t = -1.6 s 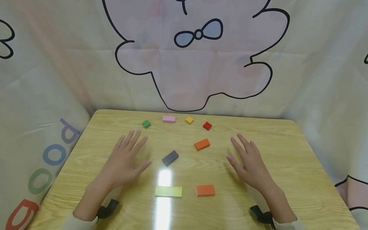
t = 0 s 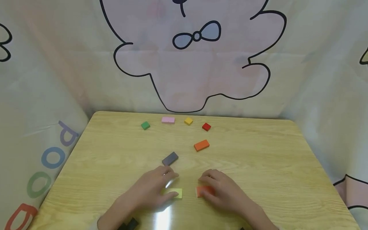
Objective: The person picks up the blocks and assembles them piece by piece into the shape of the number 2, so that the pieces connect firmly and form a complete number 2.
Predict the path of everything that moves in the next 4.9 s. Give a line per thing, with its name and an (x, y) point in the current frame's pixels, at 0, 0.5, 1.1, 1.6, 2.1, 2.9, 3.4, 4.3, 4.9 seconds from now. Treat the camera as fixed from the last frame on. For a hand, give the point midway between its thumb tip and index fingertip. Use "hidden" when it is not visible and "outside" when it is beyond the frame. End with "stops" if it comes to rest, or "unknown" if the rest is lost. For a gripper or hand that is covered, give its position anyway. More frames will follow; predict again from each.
long yellow-green block: (170, 193) (170, 193) (170, 193) (170, 193) (170, 193) (174, 186) (180, 178) stops
orange rectangular block: (206, 192) (206, 192) (206, 192) (206, 192) (205, 192) (205, 192) (205, 192) (205, 191) (200, 178)
left hand: (180, 185) (181, 190) (178, 195) (178, 195) (177, 195) (182, 188) (187, 180) stops
right hand: (202, 188) (202, 191) (202, 193) (202, 194) (202, 194) (202, 194) (202, 194) (203, 193) (199, 180)

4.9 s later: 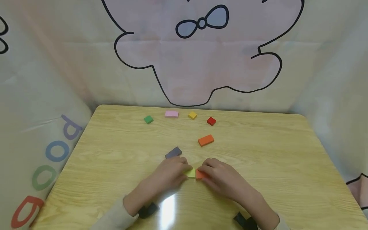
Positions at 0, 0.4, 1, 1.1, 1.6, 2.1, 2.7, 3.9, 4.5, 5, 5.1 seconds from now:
left hand: (191, 175) (192, 175) (192, 176) (192, 176) (192, 175) (192, 176) (192, 177) (192, 176) (192, 167) (182, 151) (182, 149)

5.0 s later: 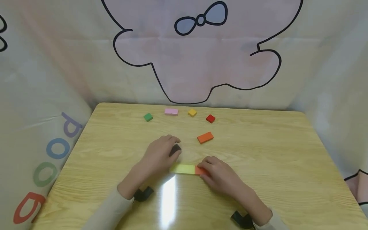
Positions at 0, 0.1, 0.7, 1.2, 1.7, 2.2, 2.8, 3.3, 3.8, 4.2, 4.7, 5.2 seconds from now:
gray rectangular block: (174, 150) (174, 150) (174, 150) (174, 150) (174, 150) (174, 150) (177, 150) (181, 152) stops
left hand: (182, 147) (182, 146) (177, 147) (179, 151) (179, 151) (179, 152) (182, 151) (186, 153) stops

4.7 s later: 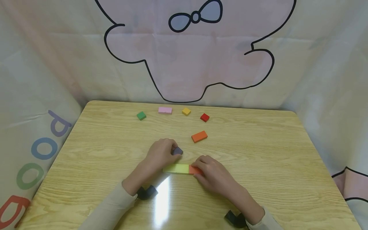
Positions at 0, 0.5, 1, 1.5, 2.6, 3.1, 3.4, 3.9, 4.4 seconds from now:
right hand: (195, 172) (195, 172) (194, 172) (194, 172) (194, 168) (195, 163) (196, 155) (197, 145) (198, 140)

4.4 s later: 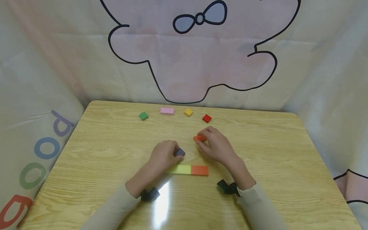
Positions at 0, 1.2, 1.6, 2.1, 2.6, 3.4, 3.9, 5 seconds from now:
orange rectangular block: (201, 137) (201, 137) (201, 137) (201, 137) (201, 138) (192, 141) (189, 143) (187, 144)
right hand: (200, 141) (201, 138) (200, 139) (200, 140) (200, 141) (192, 143) (189, 146) (188, 147)

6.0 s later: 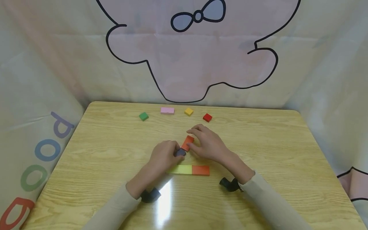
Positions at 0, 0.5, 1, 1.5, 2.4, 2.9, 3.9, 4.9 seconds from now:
small red square block: (208, 118) (208, 118) (208, 118) (208, 118) (206, 118) (207, 119) (206, 121) (195, 127)
right hand: (190, 139) (194, 135) (200, 128) (206, 121) (206, 119) (208, 120) (207, 121) (196, 127)

